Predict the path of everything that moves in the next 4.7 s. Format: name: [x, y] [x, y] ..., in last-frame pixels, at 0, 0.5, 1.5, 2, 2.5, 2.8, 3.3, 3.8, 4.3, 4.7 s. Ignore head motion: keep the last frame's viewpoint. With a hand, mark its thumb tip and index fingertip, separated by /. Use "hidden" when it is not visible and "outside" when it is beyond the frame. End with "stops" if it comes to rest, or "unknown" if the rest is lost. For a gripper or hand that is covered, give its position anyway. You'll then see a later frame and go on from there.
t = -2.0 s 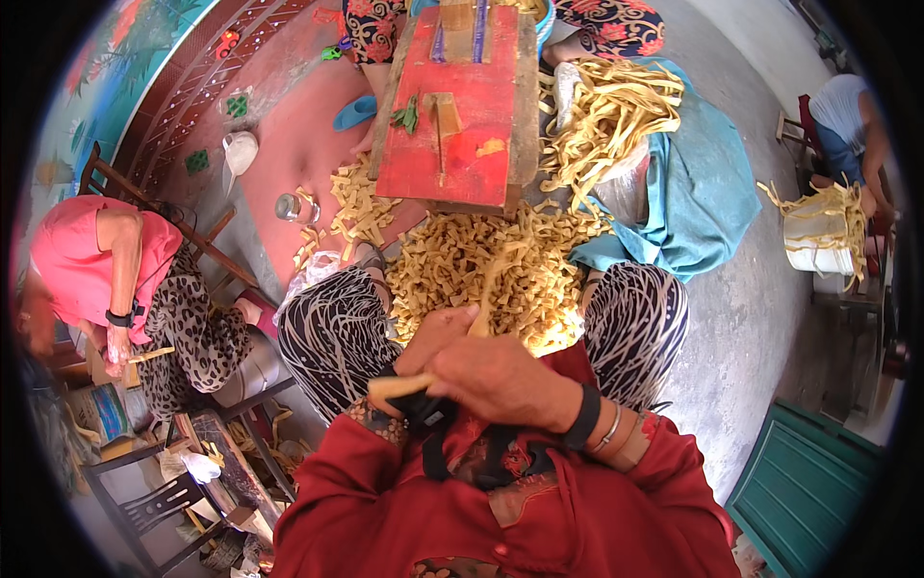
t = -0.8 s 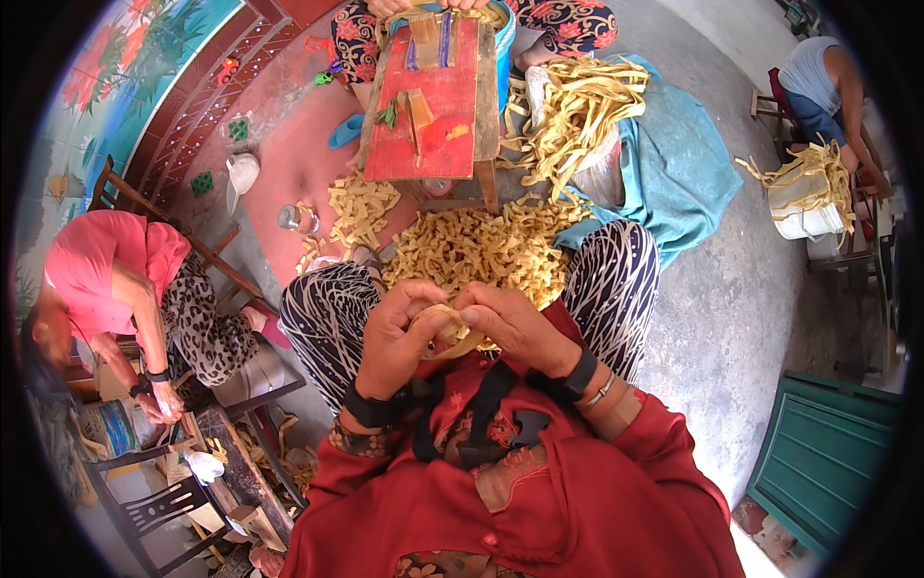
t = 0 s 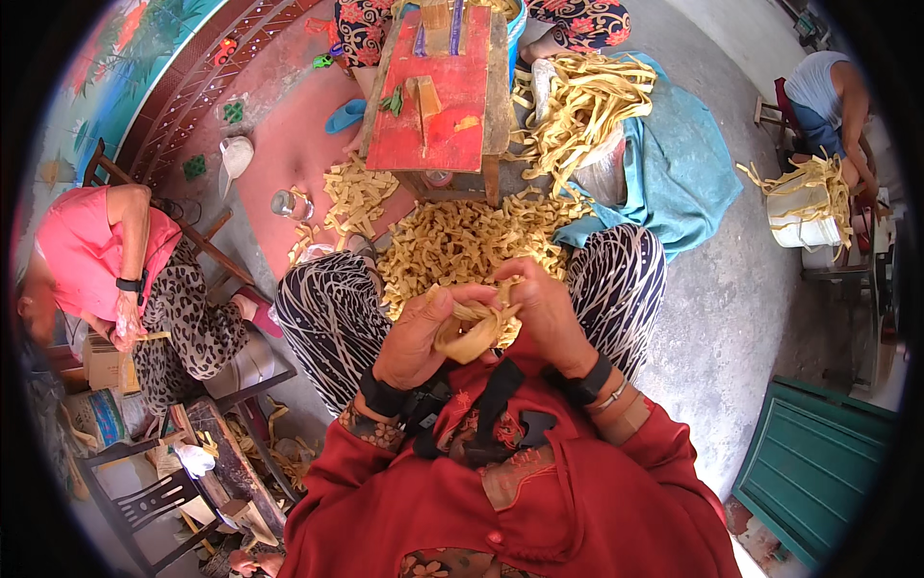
long yellow tofu skin strip: [474, 329] [495, 298] [436, 261] [433, 116] [452, 246] [438, 319] [462, 262] [434, 272] [462, 275] [464, 287]
left hand: [443, 292]/[493, 294] [396, 265]/[451, 273] [394, 244]/[395, 243] [399, 112]/[401, 120] [439, 252]/[444, 255] [461, 253]/[485, 263] [451, 266]/[456, 260] [438, 261]/[439, 251] [467, 280]/[476, 227] [453, 252]/[504, 252]
right hand: [513, 286]/[503, 275] [565, 273]/[567, 298] [485, 274]/[506, 286] [466, 115]/[486, 124] [460, 250]/[472, 249] [431, 352]/[447, 356] [486, 217]/[467, 236] [450, 267]/[464, 266] [484, 251]/[476, 264] [483, 258]/[482, 228]

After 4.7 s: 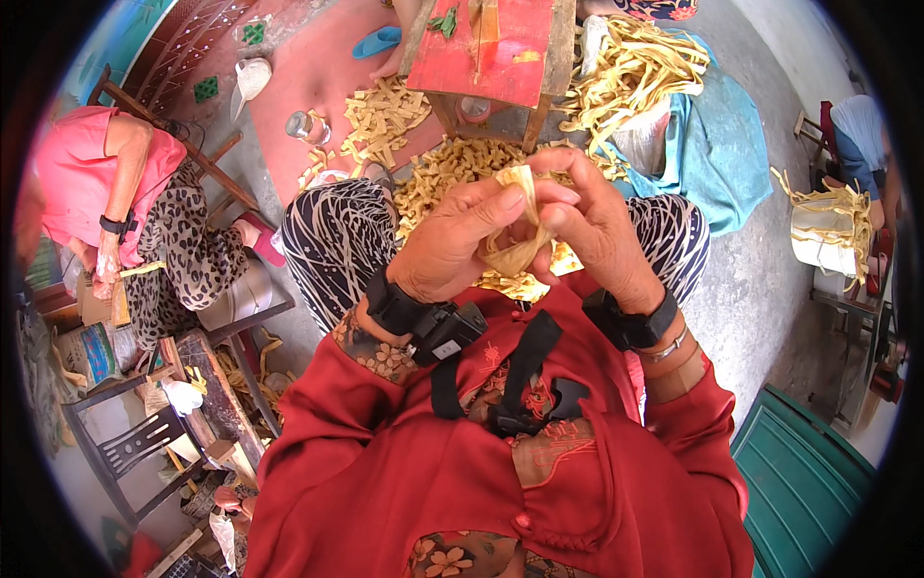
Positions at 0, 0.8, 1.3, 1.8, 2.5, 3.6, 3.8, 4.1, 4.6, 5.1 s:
long yellow tofu skin strip: [520, 231] [535, 206] [511, 197] [509, 64] [506, 110] [508, 177] [506, 185] [539, 168] [531, 255] [515, 181]
left hand: [518, 189]/[568, 200] [487, 166]/[512, 183] [501, 172]/[499, 181] [461, 48]/[460, 53] [473, 147]/[467, 165] [508, 188]/[502, 187] [497, 190]/[503, 167] [500, 195]/[491, 168] [514, 231]/[527, 211] [519, 166]/[525, 153]
right hand: [547, 201]/[545, 168] [590, 225]/[596, 238] [533, 217]/[542, 233] [547, 71]/[564, 86] [524, 120]/[546, 134] [536, 142]/[512, 156] [518, 164]/[508, 194] [524, 191]/[508, 205] [534, 202]/[543, 258] [532, 192]/[539, 191]

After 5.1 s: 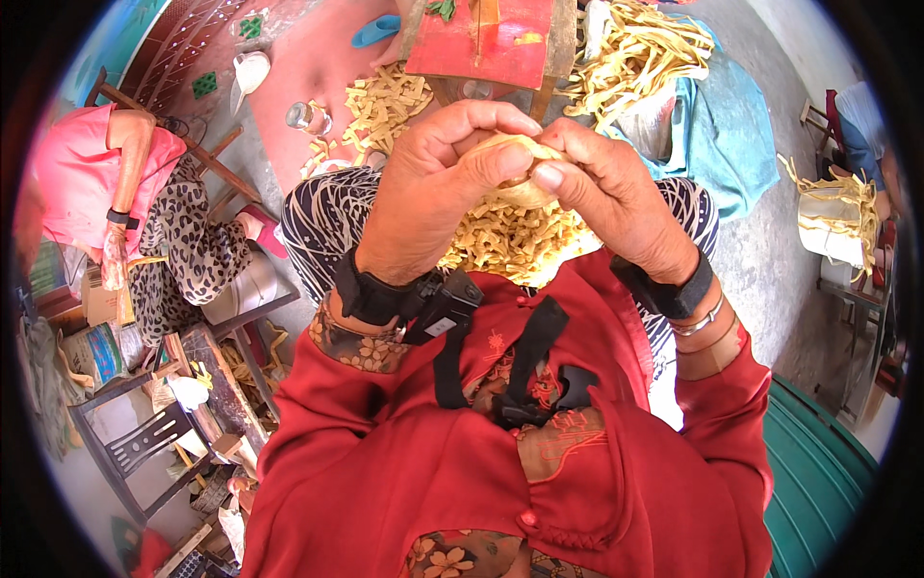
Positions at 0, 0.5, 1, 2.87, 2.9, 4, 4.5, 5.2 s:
long yellow tofu skin strip: [517, 162] [535, 166] [523, 163] [507, 45] [507, 45] [573, 27] [591, 54] [575, 138]
left hand: [520, 145]/[527, 132] [518, 186]/[560, 112] [538, 154]/[563, 121] [460, 36]/[462, 36] [460, 34]/[462, 34] [468, 200]/[459, 194] [491, 224]/[484, 222] [537, 189]/[530, 174]
right hand: [535, 173]/[543, 172] [583, 146]/[562, 178] [553, 150]/[544, 153] [562, 57]/[578, 71] [560, 52]/[572, 64] [588, 40]/[600, 57] [581, 69]/[597, 78] [559, 149]/[563, 193]

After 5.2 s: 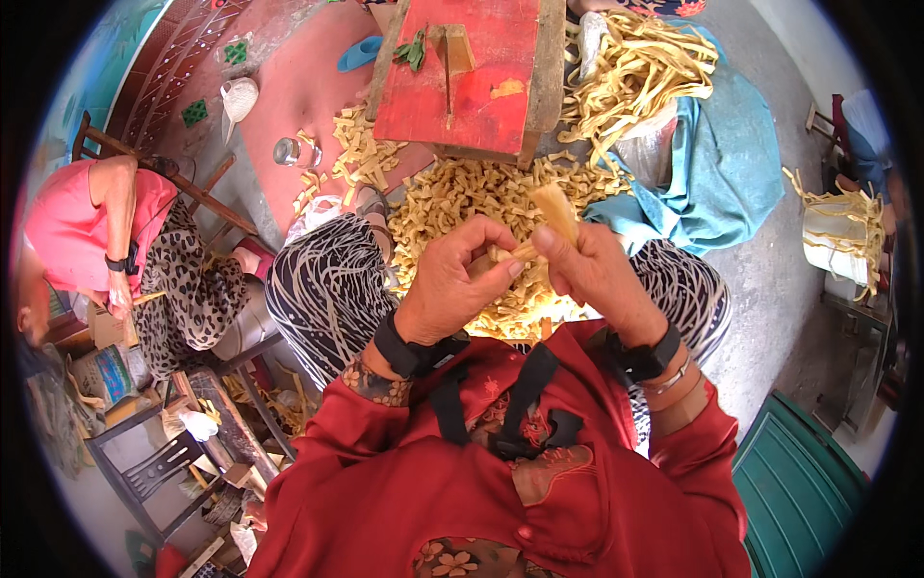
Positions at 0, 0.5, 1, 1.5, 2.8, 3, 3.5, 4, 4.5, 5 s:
long yellow tofu skin strip: [557, 214] [600, 341] [633, 372] [617, 332] [547, 92] [532, 72] [515, 69] [551, 123] [533, 188] [445, 295]
short knotted tofu skin piece: [517, 256] [507, 382] [524, 399] [538, 368] [463, 128] [453, 108] [452, 100] hidden hidden hidden
left hand: [516, 267]/[510, 249] [536, 390]/[527, 381] [525, 406]/[512, 400] [506, 354]/[519, 357] [459, 129]/[454, 131] [449, 108]/[446, 107] [444, 100]/[445, 97] [446, 174]/[450, 182] [397, 188]/[404, 186] [473, 268]/[499, 275]
right hand: [537, 234]/[544, 271] [551, 352]/[558, 396] [574, 376]/[583, 419] [573, 344]/[552, 355] [493, 119]/[491, 122] [480, 99]/[483, 106] [474, 94]/[477, 102] [502, 150]/[506, 157] [494, 209]/[497, 187] [457, 306]/[452, 305]

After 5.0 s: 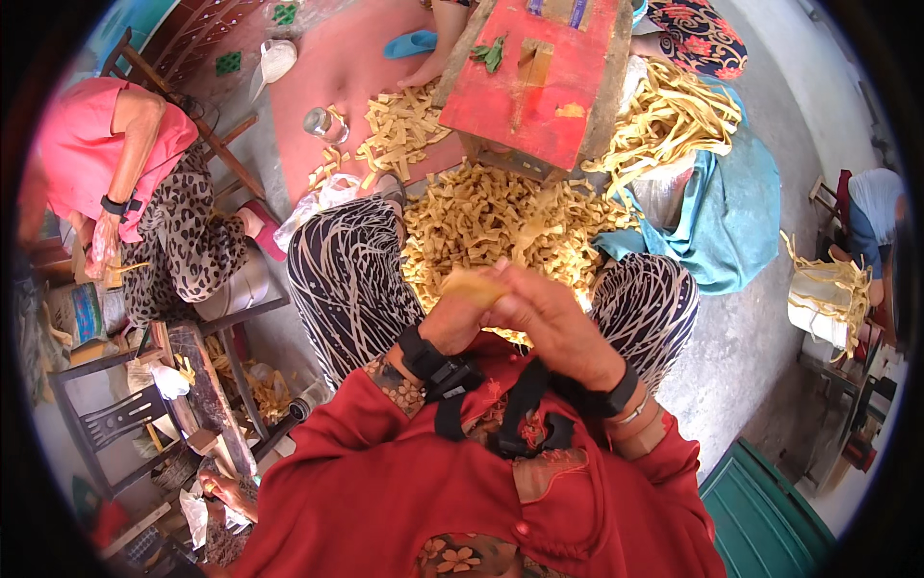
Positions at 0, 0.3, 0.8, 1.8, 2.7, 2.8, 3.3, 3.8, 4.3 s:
long yellow tofu skin strip: [479, 286] [473, 293] [513, 246] [517, 287] [510, 295] [530, 272] [516, 240] [481, 204] [517, 145]
left hand: [507, 267]/[525, 278] [466, 242]/[495, 252] [477, 246]/[487, 274] [501, 300]/[532, 234] [455, 228]/[545, 259] [386, 190]/[488, 200] [493, 214]/[505, 221] [498, 200]/[501, 204] [479, 126]/[484, 127]
right hand: [502, 295]/[490, 296] [491, 321]/[484, 333] [513, 236]/[490, 229] [549, 277]/[529, 265] [568, 307]/[581, 309] [584, 297]/[597, 298] [547, 281]/[552, 266] [516, 226]/[511, 241] [555, 173]/[581, 182]

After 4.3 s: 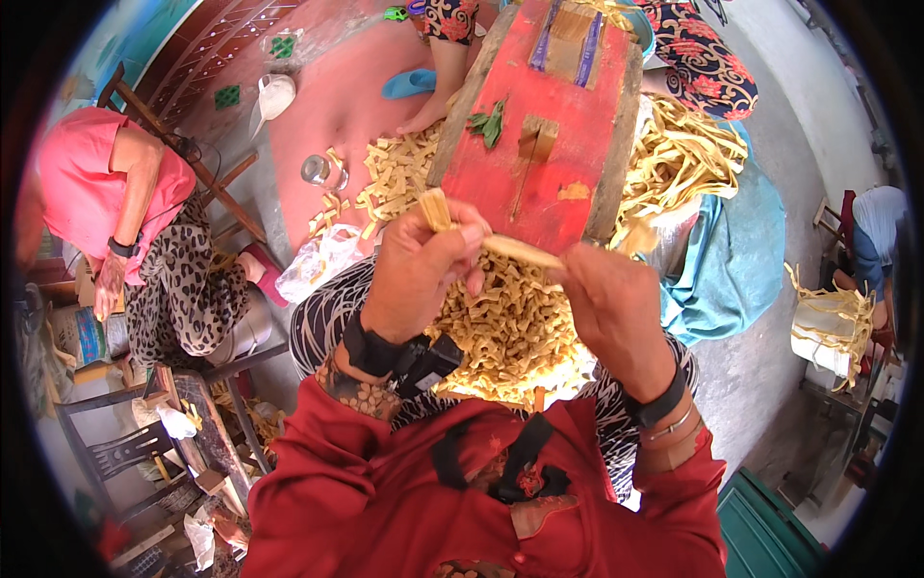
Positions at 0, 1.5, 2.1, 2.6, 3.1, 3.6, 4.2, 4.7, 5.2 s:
long yellow tofu skin strip: [513, 249] [472, 395] [477, 430] [473, 401] [473, 455] [480, 440] [499, 446] [497, 439] [514, 461]
left hand: [472, 230]/[478, 229] [469, 362]/[495, 369] [466, 412]/[484, 405] [465, 419]/[461, 416] [452, 467]/[466, 435] [500, 450]/[510, 412] [441, 421]/[507, 424] [496, 446]/[508, 439] [464, 476]/[487, 462]
right hand: [553, 276]/[579, 284] [471, 447]/[464, 448] [483, 441]/[469, 431] [487, 403]/[489, 409] [492, 456]/[489, 437] [511, 437]/[493, 430] [544, 454]/[550, 440] [527, 456]/[545, 451] [562, 458]/[576, 459]

